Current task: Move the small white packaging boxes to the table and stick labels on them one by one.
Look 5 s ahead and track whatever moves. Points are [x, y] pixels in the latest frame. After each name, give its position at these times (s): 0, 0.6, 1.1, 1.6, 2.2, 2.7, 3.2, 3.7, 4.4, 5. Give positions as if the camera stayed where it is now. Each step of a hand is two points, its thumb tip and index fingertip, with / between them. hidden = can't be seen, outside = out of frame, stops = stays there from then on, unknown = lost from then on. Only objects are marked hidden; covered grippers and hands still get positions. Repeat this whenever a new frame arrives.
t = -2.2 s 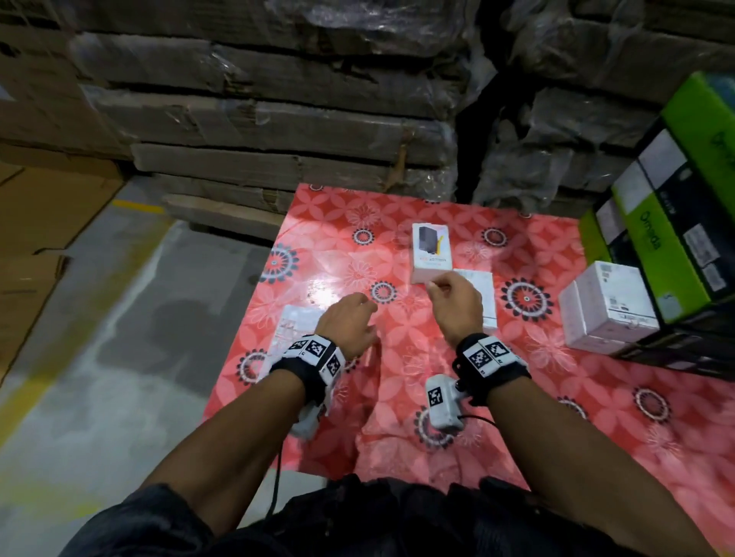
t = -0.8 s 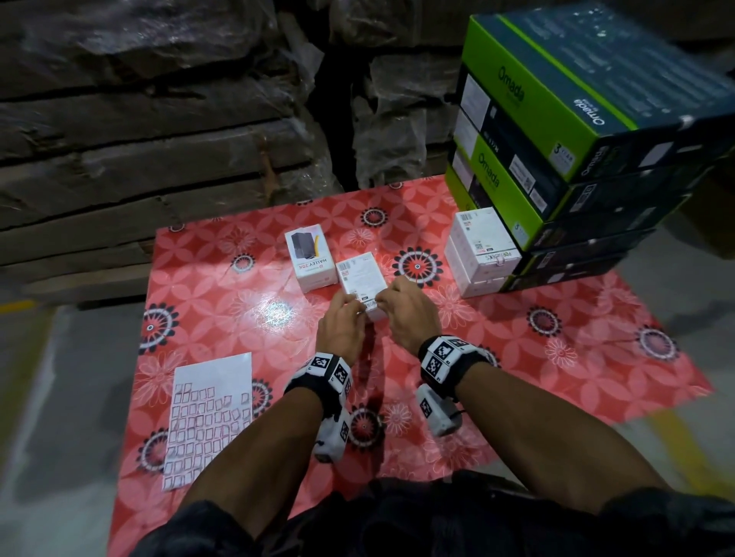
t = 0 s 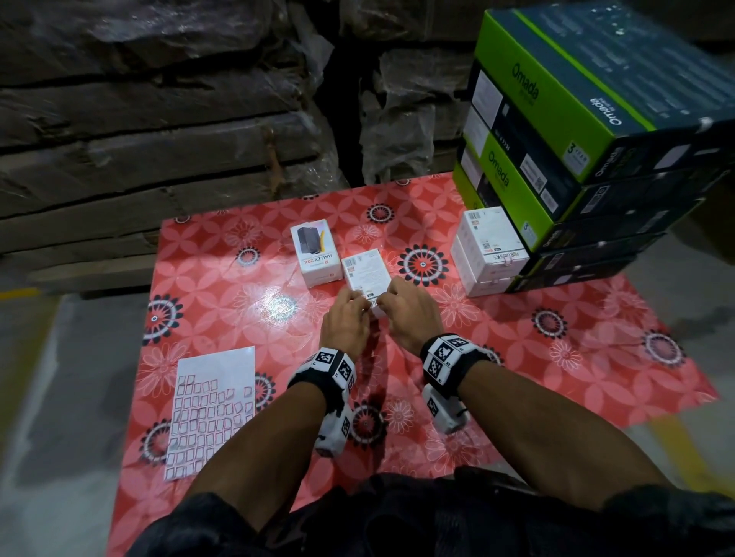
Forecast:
left hand: [366, 311]/[368, 304] [365, 311]/[367, 304] [367, 311]/[367, 304] [370, 307]/[367, 301] [368, 312]/[365, 309] [368, 311]/[364, 314] [367, 312]/[363, 319] [367, 311]/[364, 317] [368, 310]/[365, 316] [372, 310]/[367, 308]
right hand: [382, 304]/[391, 314] [385, 306]/[391, 313] [382, 305]/[392, 313] [384, 304]/[388, 310] [380, 309]/[383, 315] [381, 318]/[384, 322] [376, 310]/[378, 319] [389, 299]/[406, 303] [381, 304]/[398, 294] [378, 310]/[392, 302]

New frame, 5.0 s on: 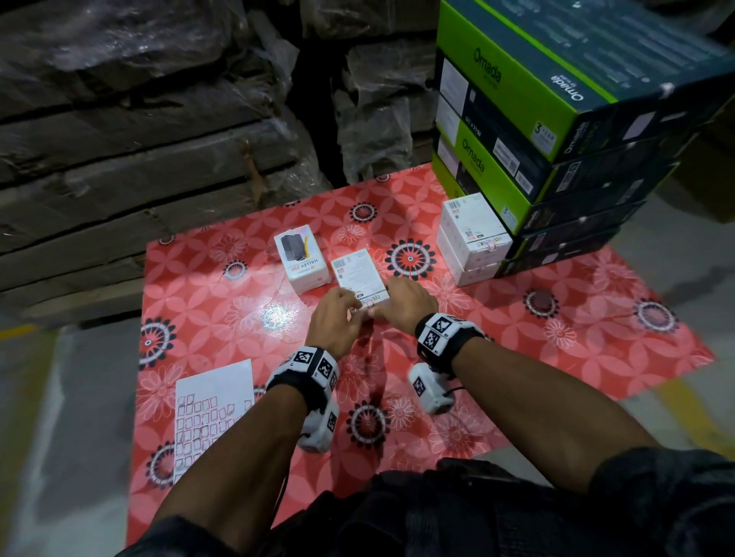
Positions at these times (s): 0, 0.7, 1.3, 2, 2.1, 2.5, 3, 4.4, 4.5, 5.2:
small white box with barcode and printed text: [359, 278] [359, 279] [358, 279] [359, 280] [359, 280] [360, 281] [359, 280] [360, 282] [359, 282] [374, 258]
left hand: [362, 310]/[357, 308] [353, 301]/[343, 286] [357, 301]/[346, 289] [354, 300]/[345, 288] [354, 301]/[346, 287] [354, 301]/[345, 288] [354, 301]/[347, 288] [352, 303]/[339, 285] [355, 304]/[351, 292] [359, 256]/[359, 263]
right hand: [369, 309]/[382, 299] [372, 294]/[385, 297] [367, 302]/[384, 300] [364, 309]/[385, 301] [363, 309]/[385, 301] [363, 310]/[385, 297] [363, 308]/[386, 294] [380, 282]/[380, 297] [378, 284]/[375, 298] [388, 248]/[381, 253]

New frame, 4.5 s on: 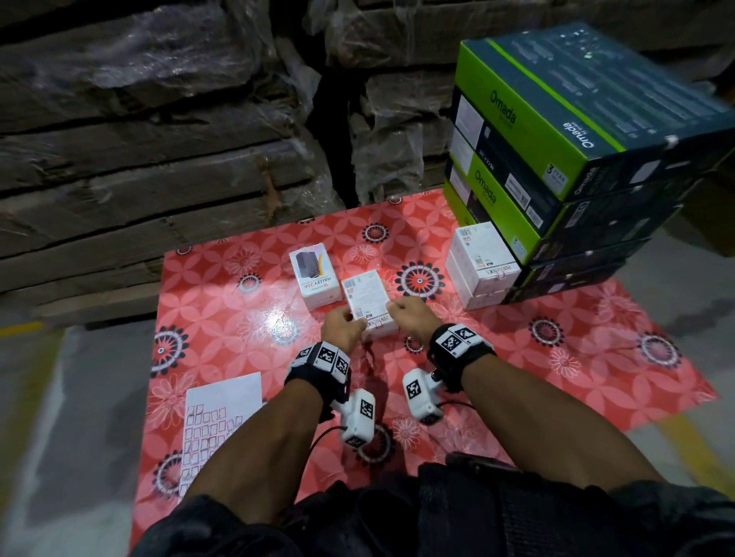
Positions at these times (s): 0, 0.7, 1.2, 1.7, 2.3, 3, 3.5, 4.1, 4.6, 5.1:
small white box with barcode and printed text: [370, 302] [386, 280] [469, 243] [489, 235] stops
small white box with black charger picture: [315, 274] [315, 274] [315, 274] [315, 274] [315, 274] [313, 270] [330, 277] [357, 323] [351, 310] [354, 309]
left hand: [365, 324]/[362, 311] [373, 277]/[372, 285] [460, 259]/[462, 254] [479, 251]/[472, 245] [370, 295]/[367, 280] [305, 283]/[295, 283] [322, 293]/[320, 281] [355, 353]/[353, 325] [330, 301]/[323, 289] [323, 290]/[325, 284]
right hand: [388, 305]/[385, 319] [401, 272]/[394, 276] [490, 258]/[491, 253] [521, 278]/[518, 264] [409, 314]/[404, 303] [319, 271]/[324, 268] [340, 284]/[341, 273] [372, 341]/[360, 324] [367, 321]/[371, 281] [360, 312]/[371, 277]

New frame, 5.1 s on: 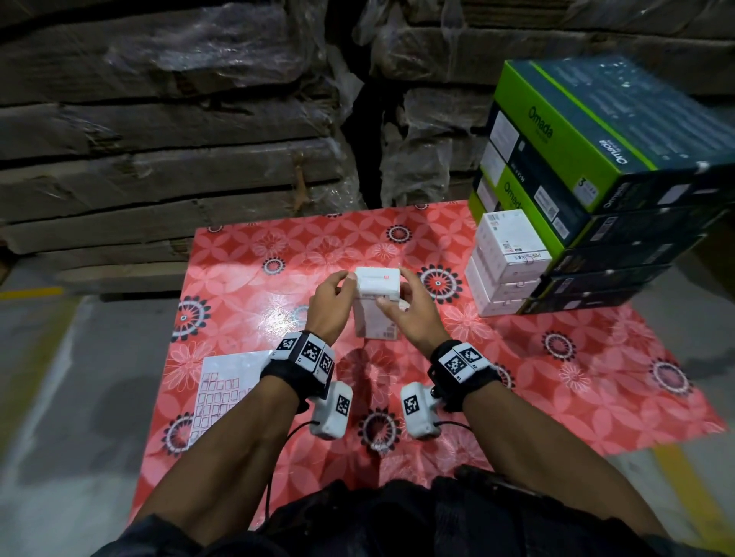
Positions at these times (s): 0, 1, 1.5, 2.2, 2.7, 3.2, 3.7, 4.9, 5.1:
small white box with black charger picture: [377, 296] [383, 301] [378, 295] [357, 306] [358, 306] [365, 308] [358, 312] stops
left hand: [350, 274]/[350, 271] [362, 286]/[367, 283] [359, 308]/[359, 294] [365, 314]/[339, 298] [342, 302]/[349, 311] [351, 329]/[357, 322] [276, 345]/[274, 335] [222, 392]/[236, 378] [223, 391]/[236, 375]
right hand: [382, 300]/[396, 270] [399, 278]/[389, 292] [392, 295]/[384, 286] [386, 320]/[381, 292] [378, 308]/[374, 303] [382, 329]/[374, 311] [317, 330]/[308, 316] [243, 387]/[244, 388] [249, 379]/[251, 385]

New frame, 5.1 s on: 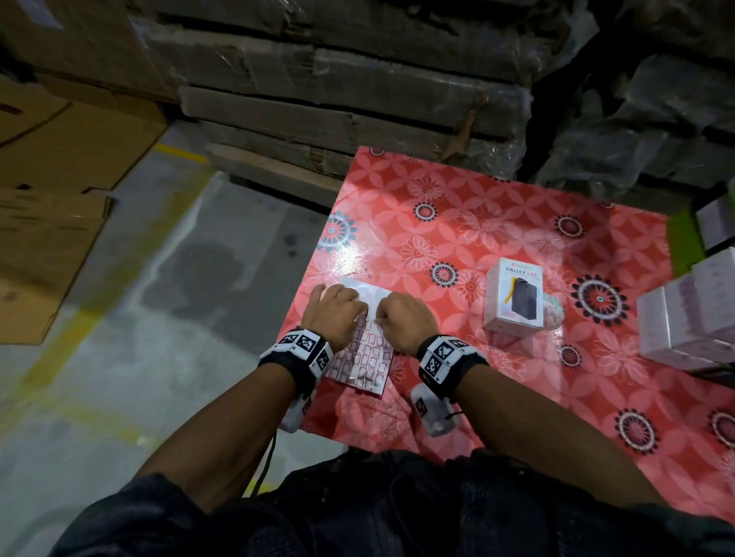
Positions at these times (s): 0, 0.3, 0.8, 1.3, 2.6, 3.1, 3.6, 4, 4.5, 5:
small white box with black charger picture: [516, 297] [516, 297] [516, 297] [525, 296] [532, 283] stops
left hand: [354, 316]/[367, 305] [352, 315]/[367, 304] [442, 295]/[449, 278] [513, 326]/[512, 296] [521, 311]/[519, 305] [516, 312]/[516, 307] [517, 312]/[516, 308] [518, 313]/[517, 308] [522, 315]/[523, 307] [512, 303]/[495, 288]
right hand: [381, 316]/[380, 321] [393, 300]/[393, 305] [508, 269]/[508, 268] [547, 313]/[544, 309] [528, 331]/[535, 317] [529, 327]/[536, 320] [530, 321]/[533, 321] [529, 326]/[532, 323] [551, 322]/[546, 327] [527, 313]/[534, 324]

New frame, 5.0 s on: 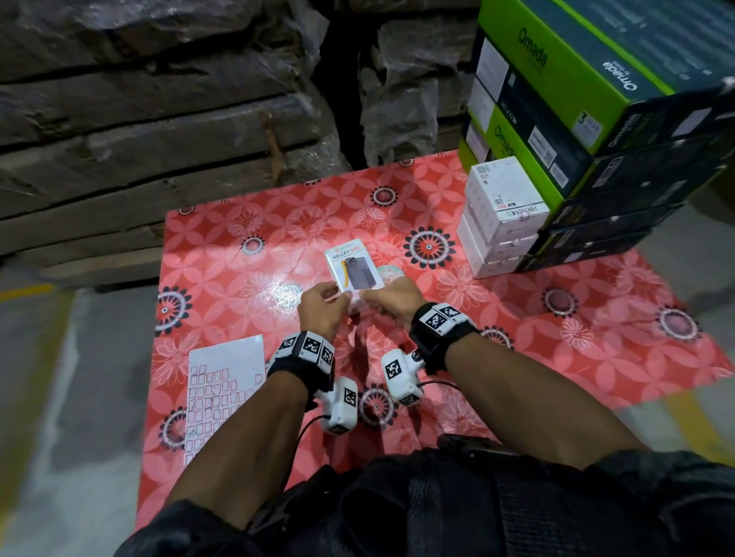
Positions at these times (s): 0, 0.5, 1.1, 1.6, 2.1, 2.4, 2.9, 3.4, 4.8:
left hand: [347, 294]/[333, 285] [346, 294]/[338, 285] [348, 293]/[341, 285] [348, 293]/[337, 274] [346, 292]/[336, 274] [347, 293]/[337, 273] [347, 293]/[337, 273] [355, 287]/[344, 259] [344, 283]/[342, 270]
right hand: [362, 296]/[370, 302] [364, 293]/[372, 304] [361, 291]/[374, 301] [358, 293]/[367, 289] [353, 294]/[368, 284] [362, 289]/[372, 284] [364, 290]/[370, 284] [368, 253]/[370, 252] [356, 276]/[349, 282]

